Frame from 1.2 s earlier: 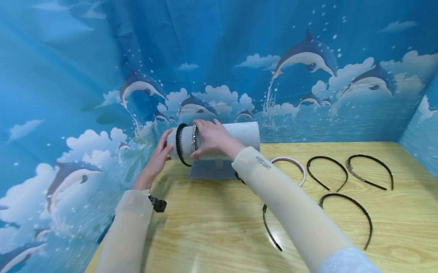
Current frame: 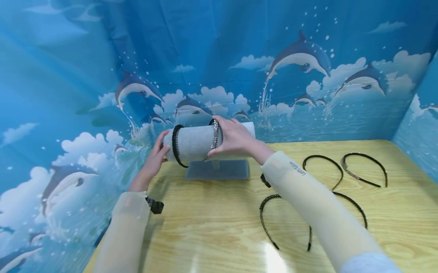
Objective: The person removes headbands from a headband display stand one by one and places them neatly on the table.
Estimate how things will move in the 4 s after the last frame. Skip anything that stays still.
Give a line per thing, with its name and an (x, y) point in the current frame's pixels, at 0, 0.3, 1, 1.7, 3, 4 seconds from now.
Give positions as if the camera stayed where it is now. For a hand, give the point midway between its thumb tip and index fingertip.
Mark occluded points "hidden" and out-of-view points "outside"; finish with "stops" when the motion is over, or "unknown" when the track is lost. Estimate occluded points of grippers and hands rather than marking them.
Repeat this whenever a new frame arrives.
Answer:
silver-studded black headband: (216, 138) (222, 138) (234, 137) (253, 136) (298, 138) (353, 172)
right hand: (209, 135) (214, 136) (228, 134) (247, 133) (292, 135) (352, 168)

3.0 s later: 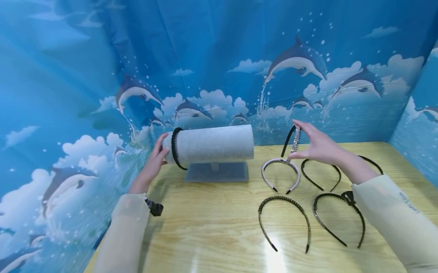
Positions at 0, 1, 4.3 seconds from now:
silver-studded black headband: (296, 140) (350, 173) (375, 216)
right hand: (290, 137) (349, 169) (382, 188)

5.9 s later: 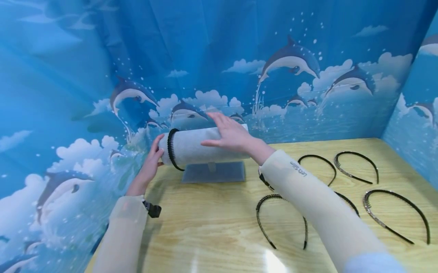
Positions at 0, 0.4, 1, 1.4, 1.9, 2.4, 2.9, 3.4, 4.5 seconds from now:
black toothed headband: (170, 148) (170, 148) (170, 148) (171, 146) (170, 146) (171, 146) (173, 146) (184, 145) (211, 142)
right hand: (204, 127) (185, 132) (165, 140) (166, 140) (167, 142) (169, 142) (171, 142) (180, 140) (207, 135)

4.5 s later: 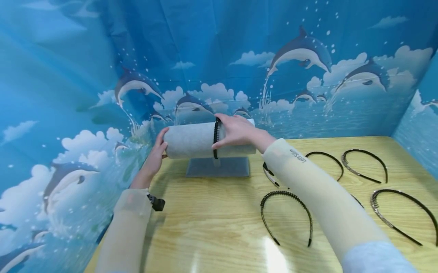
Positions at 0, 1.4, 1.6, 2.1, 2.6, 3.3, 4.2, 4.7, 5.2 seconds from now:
black toothed headband: (216, 136) (249, 134) (252, 134) (256, 133) (250, 136) (250, 136) (266, 147) (271, 160) (260, 167)
right hand: (212, 129) (245, 126) (248, 126) (252, 128) (248, 130) (252, 130) (270, 143) (283, 155) (275, 165)

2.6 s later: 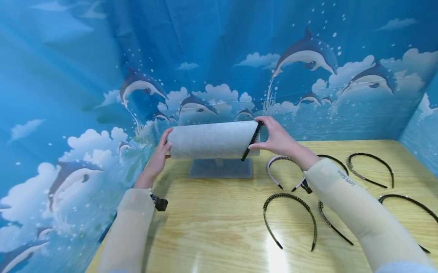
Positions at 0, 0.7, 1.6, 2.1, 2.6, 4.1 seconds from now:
black toothed headband: (254, 137) (254, 137) (270, 148) (275, 162) (264, 169) hidden
right hand: (252, 132) (256, 131) (274, 145) (287, 158) (279, 167) unknown

